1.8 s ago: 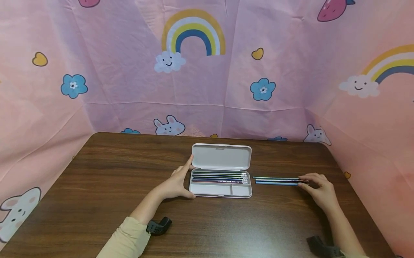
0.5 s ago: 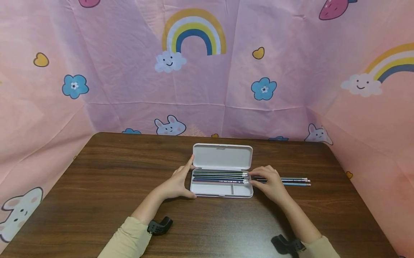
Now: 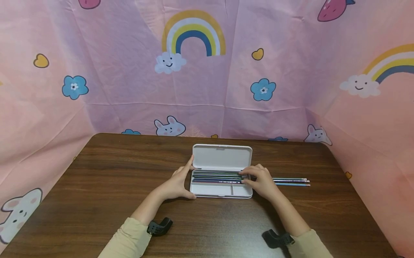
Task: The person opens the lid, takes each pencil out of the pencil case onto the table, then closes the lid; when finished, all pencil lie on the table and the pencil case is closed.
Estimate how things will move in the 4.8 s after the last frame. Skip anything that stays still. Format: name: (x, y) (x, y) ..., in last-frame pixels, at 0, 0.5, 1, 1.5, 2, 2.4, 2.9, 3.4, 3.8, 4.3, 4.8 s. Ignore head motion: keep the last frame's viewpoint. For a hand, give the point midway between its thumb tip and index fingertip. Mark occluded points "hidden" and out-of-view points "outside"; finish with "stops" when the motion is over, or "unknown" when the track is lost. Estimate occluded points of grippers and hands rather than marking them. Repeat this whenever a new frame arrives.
dark green striped pencil: (221, 178) (221, 177) (221, 178) (223, 177) (238, 178) (257, 180) (275, 184) (284, 187) stops
right hand: (233, 178) (232, 178) (233, 180) (239, 178) (254, 179) (271, 181) (288, 185) (296, 188) (296, 189) (296, 187) (288, 182)

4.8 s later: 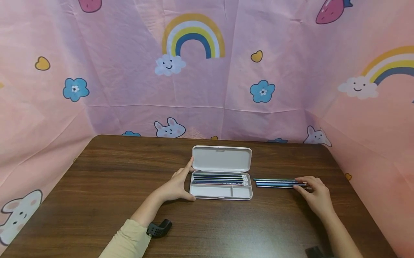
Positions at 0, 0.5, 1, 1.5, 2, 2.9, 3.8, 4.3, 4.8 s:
right hand: (288, 183) (263, 184) (242, 186) (233, 187) (231, 186) (230, 183) (230, 185) (232, 186) (237, 184)

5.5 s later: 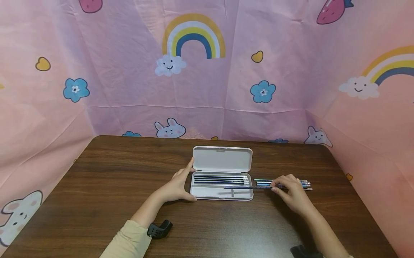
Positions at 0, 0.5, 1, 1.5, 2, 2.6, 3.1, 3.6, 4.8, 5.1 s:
navy pencil with white lettering: (252, 188) (275, 192) (286, 191) stops
right hand: (265, 188) (287, 192) (297, 192) (297, 192) (292, 188) (261, 183) (241, 183) (232, 184) stops

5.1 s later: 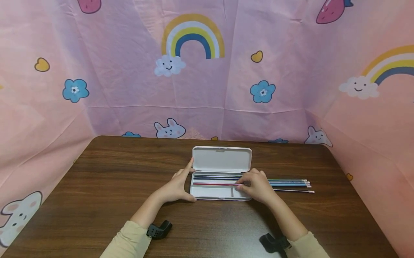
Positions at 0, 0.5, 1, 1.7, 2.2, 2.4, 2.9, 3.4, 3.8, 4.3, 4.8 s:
red striped pencil: (221, 184) (224, 184) (244, 184) (278, 192) (286, 195) (286, 195) (286, 192) stops
right hand: (229, 186) (236, 183) (256, 184) (288, 194) (295, 195) (296, 196) (294, 193) (294, 190) (288, 187) (261, 185) (242, 185)

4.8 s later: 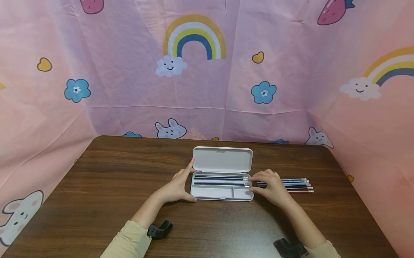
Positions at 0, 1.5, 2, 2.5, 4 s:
blue and silver striped pencil: (221, 183) (221, 185) (224, 183) (241, 186) (283, 194)
right hand: (242, 185) (233, 188) (239, 183) (257, 185) (296, 194)

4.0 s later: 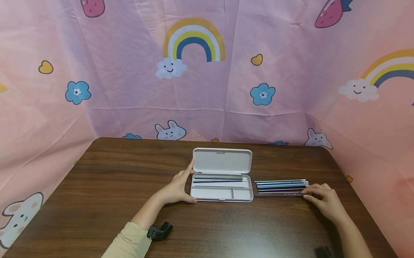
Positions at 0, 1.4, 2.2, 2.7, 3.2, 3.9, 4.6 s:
dark blue striped pencil: (221, 181) (221, 181) (221, 181) (221, 181) (221, 182) (221, 185) (232, 181)
right hand: (295, 195) (287, 190) (251, 186) (238, 182) (233, 183) (233, 183) (247, 182)

